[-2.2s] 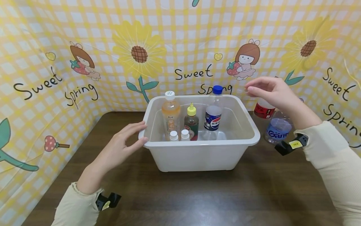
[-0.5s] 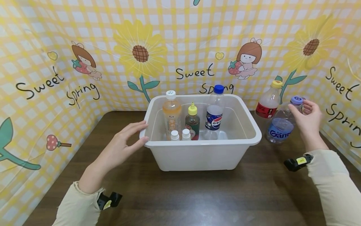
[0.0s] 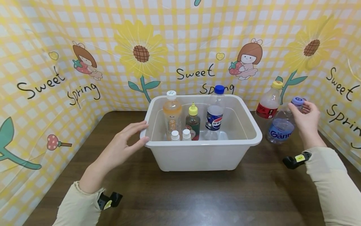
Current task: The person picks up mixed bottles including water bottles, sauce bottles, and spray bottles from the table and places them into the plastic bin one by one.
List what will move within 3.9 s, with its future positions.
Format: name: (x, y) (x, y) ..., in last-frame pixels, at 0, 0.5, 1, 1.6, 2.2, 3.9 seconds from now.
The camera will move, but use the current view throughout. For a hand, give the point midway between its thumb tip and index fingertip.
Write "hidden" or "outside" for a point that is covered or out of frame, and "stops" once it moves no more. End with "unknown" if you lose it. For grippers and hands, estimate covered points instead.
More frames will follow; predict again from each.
clear Ganten water bottle with purple cap: (284, 123) (288, 121) (294, 116) (294, 111) (292, 106) (267, 88)
right hand: (287, 102) (290, 101) (295, 94) (296, 87) (294, 81) (272, 57)

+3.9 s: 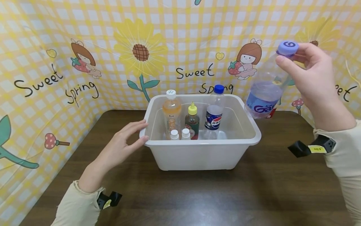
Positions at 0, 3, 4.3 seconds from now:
clear Ganten water bottle with purple cap: (268, 88) (216, 117) (205, 123)
right hand: (272, 57) (211, 95) (201, 106)

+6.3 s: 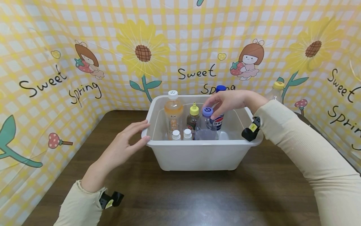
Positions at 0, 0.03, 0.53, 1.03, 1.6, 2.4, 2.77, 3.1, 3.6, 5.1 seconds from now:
Coca-Cola bottle with red label and yellow cap: (274, 95) (274, 95) (274, 95) (274, 95) (274, 95) (274, 95) (274, 95) (274, 95) (274, 95) (268, 109)
right hand: (201, 115) (201, 115) (201, 114) (205, 108) (216, 99) (233, 90) (248, 84) (263, 82) (277, 82) (264, 90)

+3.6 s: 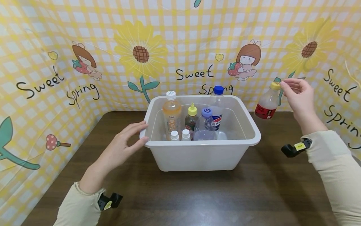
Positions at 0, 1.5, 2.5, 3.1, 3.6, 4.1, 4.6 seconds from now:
Coca-Cola bottle with red label and yellow cap: (266, 108) (265, 108) (267, 103) (271, 94) (277, 82) (276, 72) (263, 75)
right hand: (274, 82) (261, 90) (265, 81) (271, 67) (279, 53) (280, 38) (266, 37)

